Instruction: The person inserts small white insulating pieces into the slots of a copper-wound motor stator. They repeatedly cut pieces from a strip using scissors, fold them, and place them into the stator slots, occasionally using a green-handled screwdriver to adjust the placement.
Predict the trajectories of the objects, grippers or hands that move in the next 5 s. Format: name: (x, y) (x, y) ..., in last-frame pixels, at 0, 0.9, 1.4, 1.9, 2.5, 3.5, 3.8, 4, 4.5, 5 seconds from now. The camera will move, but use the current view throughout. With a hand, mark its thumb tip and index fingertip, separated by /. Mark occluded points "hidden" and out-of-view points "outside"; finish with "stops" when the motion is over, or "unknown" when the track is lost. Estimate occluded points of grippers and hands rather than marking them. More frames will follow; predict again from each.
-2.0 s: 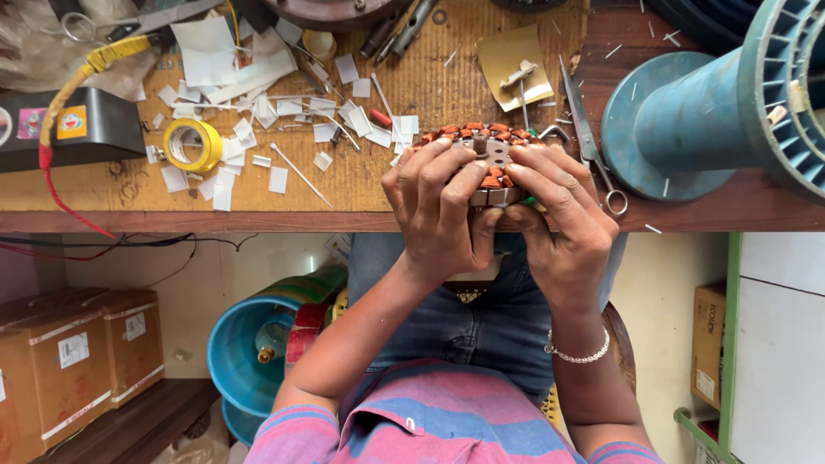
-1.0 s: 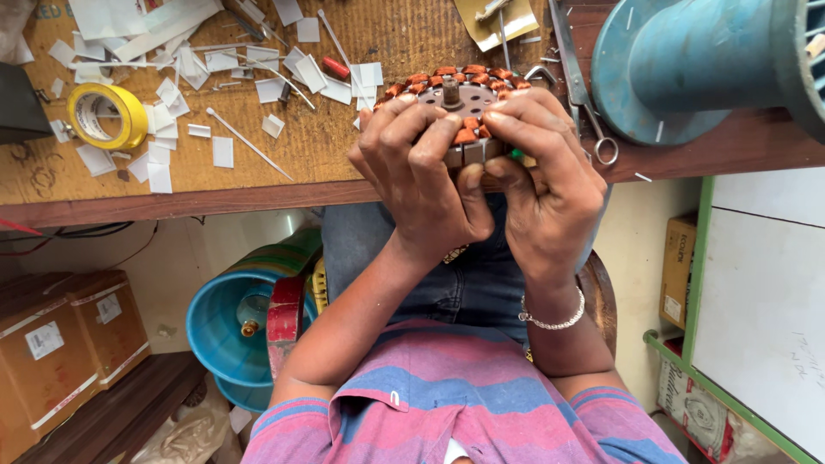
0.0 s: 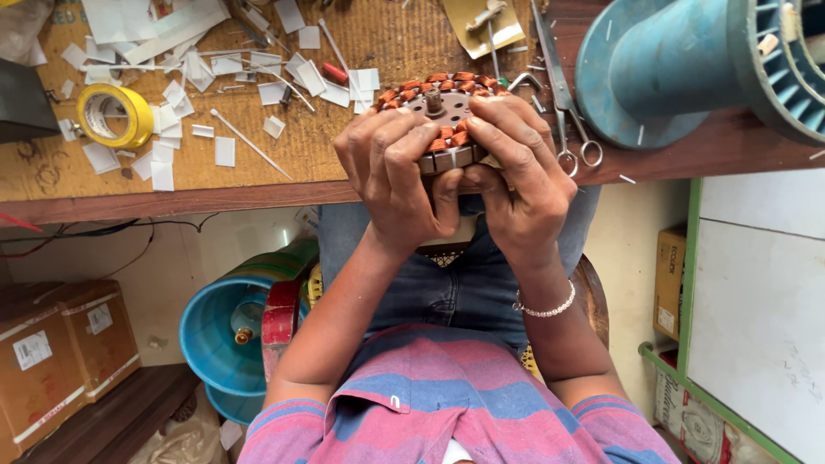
copper-wound motor stator with shaft: (438, 121) (454, 121) (454, 124) (454, 108) (462, 104) (465, 99) (463, 101) (462, 102) (459, 95) (465, 87)
left hand: (465, 163)/(435, 126) (447, 161)/(477, 143) (447, 159)/(477, 139) (445, 147)/(486, 94) (441, 150)/(485, 86) (451, 147)/(483, 88) (452, 147)/(483, 88) (466, 146)/(492, 90) (465, 142)/(503, 89) (456, 134)/(494, 81)
right hand: (461, 159)/(479, 114) (483, 161)/(500, 114) (489, 167)/(505, 120) (478, 174)/(523, 111) (475, 162)/(493, 130) (485, 147)/(481, 132) (504, 136)/(493, 139) (510, 136)/(501, 142) (494, 140)/(504, 138) (504, 132)/(495, 132)

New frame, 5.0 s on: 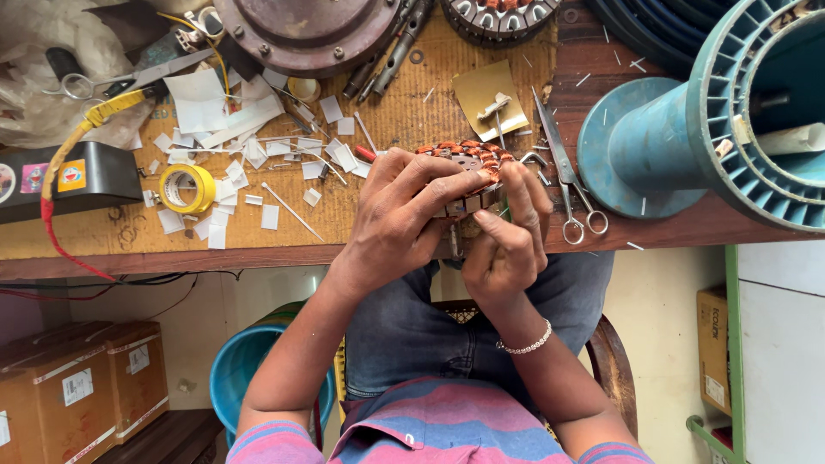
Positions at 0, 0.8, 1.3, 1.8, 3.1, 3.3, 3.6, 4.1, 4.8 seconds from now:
copper-wound motor stator with shaft: (460, 174) (429, 202) (429, 196) (430, 203) (446, 189) stops
long steel scissors: (563, 169) (563, 169) (563, 169) (563, 169) (568, 220) (583, 223) (544, 233) (593, 114) (522, 190)
small white insulating piece: hidden hidden hidden hidden (402, 340) (380, 342) (342, 408) (337, 457) (432, 241)
left hand: (453, 211)/(480, 175) (338, 224)/(316, 184) (232, 214)/(210, 194) (224, 187)/(207, 175) (374, 340)/(371, 317) (384, 348)/(369, 322) (338, 393)/(335, 377) (305, 445)/(315, 435) (424, 228)/(416, 203)
right hand: (494, 210)/(485, 212) (432, 221)/(467, 179) (437, 216)/(453, 195) (446, 225)/(447, 194) (573, 292)/(603, 244) (586, 293)/(617, 240) (504, 302)/(507, 257) (524, 246)/(512, 179) (479, 312)/(464, 253)

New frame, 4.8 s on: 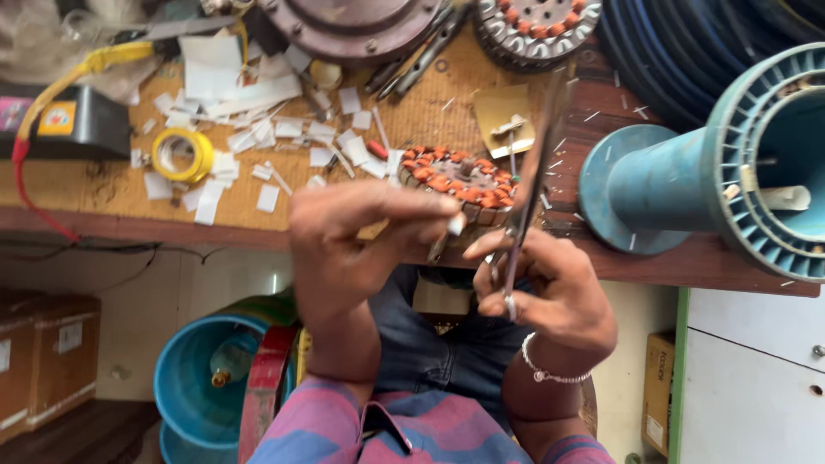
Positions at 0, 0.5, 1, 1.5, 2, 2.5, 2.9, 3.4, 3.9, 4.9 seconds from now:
long steel scissors: (531, 193) (454, 213) (436, 215) (430, 218) (436, 211) (599, 242) (596, 241) (586, 182) (596, 196) (515, 241)
small white insulating piece: (456, 224) (409, 181) (380, 169) (378, 168) (368, 159) (408, 185) (380, 263) (359, 186) (472, 195) (506, 209)
left hand: (449, 211)/(446, 185) (393, 177)/(393, 165) (368, 161)/(371, 158) (364, 158)/(368, 154) (352, 149)/(355, 146) (389, 189)/(394, 144) (373, 256)/(387, 237) (335, 178)/(352, 155) (459, 192)/(457, 189) (495, 200)/(497, 191)
right hand: (477, 306)/(469, 246) (446, 326)/(428, 257) (438, 325)/(424, 266) (430, 327)/(412, 262) (445, 312)/(444, 276) (553, 336)/(519, 252) (520, 303)/(527, 230) (568, 231)/(589, 224) (571, 253)/(603, 211) (498, 353)/(483, 281)

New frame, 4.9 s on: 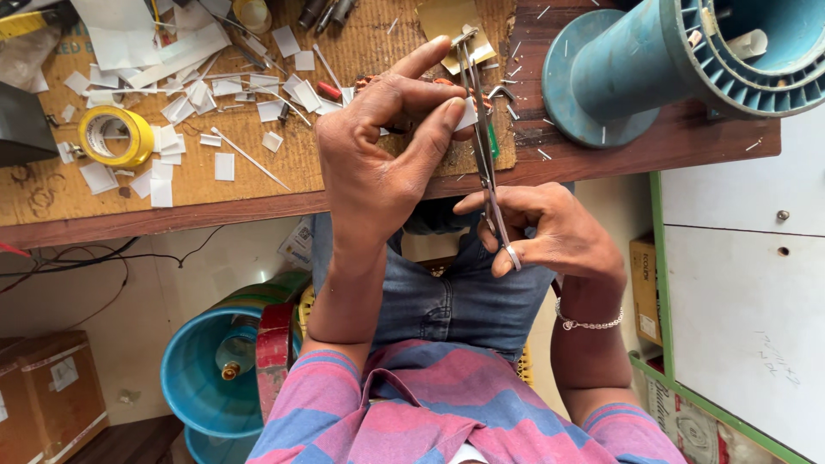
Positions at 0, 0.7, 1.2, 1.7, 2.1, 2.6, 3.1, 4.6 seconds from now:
long steel scissors: (485, 161) (480, 161) (480, 167) (528, 123) (530, 88) stops
small white insulating piece: (465, 113) (462, 120) (457, 131) (362, 84) (449, 162) (517, 146) (555, 177) (532, 128)
left hand: (452, 107)/(452, 97) (450, 113)/(452, 102) (448, 114)/(450, 108) (366, 91)/(350, 50) (429, 157)/(433, 147) (492, 163)/(513, 143) (539, 193)/(543, 180) (511, 147)/(520, 122)
right hand: (489, 277)/(461, 212) (485, 277)/(460, 214) (483, 276)/(464, 226) (551, 174)/(563, 126) (565, 129)/(564, 86) (517, 159)/(537, 149) (553, 198)/(572, 183) (530, 135)/(547, 118)

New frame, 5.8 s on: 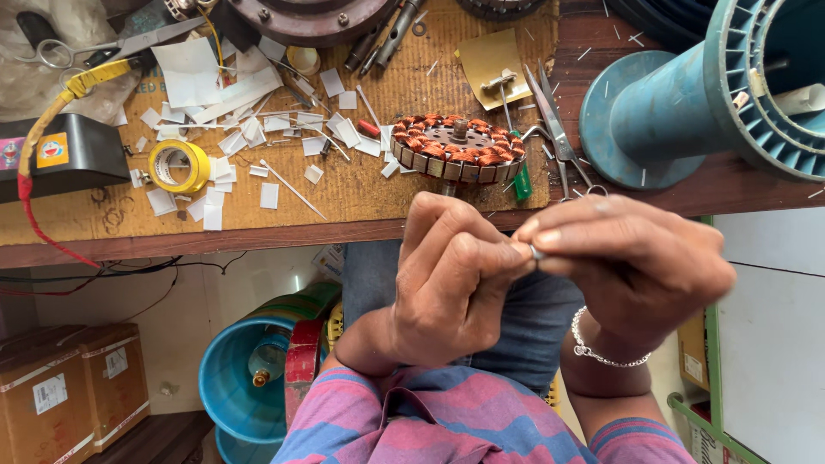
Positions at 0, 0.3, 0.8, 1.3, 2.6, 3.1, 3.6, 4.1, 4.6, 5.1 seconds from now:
copper-wound motor stator with shaft: (458, 147) (458, 147) (458, 147) (458, 147) (468, 162) (445, 137) (448, 140) (452, 152) stops
small white insulating piece: (535, 251) (512, 205) (504, 238) (484, 301) (517, 193) (468, 169) (472, 175) (496, 166) (484, 159) (480, 156)
left hand: (529, 250)/(514, 253) (510, 206)/(498, 207) (500, 247)/(487, 233) (483, 306)/(485, 282) (474, 182)/(490, 139) (464, 156)/(454, 112) (462, 160)/(473, 111) (468, 169)/(479, 122) (470, 169)/(479, 122) (469, 179)/(476, 106)
right hand: (523, 245)/(547, 221) (509, 193)/(527, 190) (498, 243)/(518, 224) (496, 285)/(498, 278) (514, 190)/(531, 187) (470, 170)/(483, 169) (466, 163)/(488, 158) (487, 154)/(508, 148) (490, 156)/(498, 154) (486, 156)/(499, 151)

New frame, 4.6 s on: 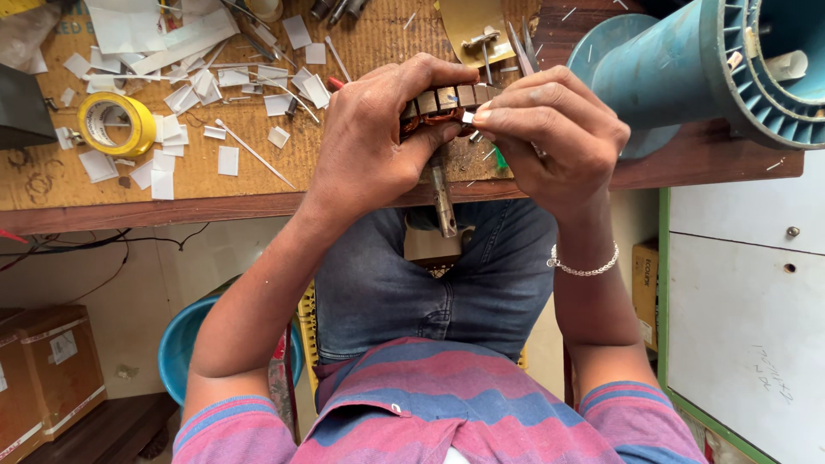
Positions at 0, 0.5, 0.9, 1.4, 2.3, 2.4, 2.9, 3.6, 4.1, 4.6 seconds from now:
copper-wound motor stator with shaft: (436, 106) (434, 107) (440, 112) (449, 113) (458, 125) (456, 124) (457, 115) (452, 129) stops
small white insulating piece: (469, 117) (465, 114) (468, 127) (473, 125) (486, 131) (485, 129) (498, 119) (468, 156) (473, 167) (468, 168)
left hand: (454, 129)/(465, 75) (454, 139)/(464, 54) (454, 136)/(465, 88) (463, 139)/(465, 91) (474, 143)/(468, 106) (461, 141)/(467, 101) (453, 138)/(454, 104) (459, 162)/(471, 104) (479, 174)/(460, 112) (467, 175)/(446, 116)
right hand: (475, 114)/(486, 111) (471, 115)/(486, 108) (475, 126)/(488, 120) (496, 129)/(479, 120) (505, 140)/(487, 134) (502, 138)/(486, 133) (489, 128)/(480, 121) (461, 158)/(483, 107) (464, 170)/(485, 115) (460, 172)/(479, 121)

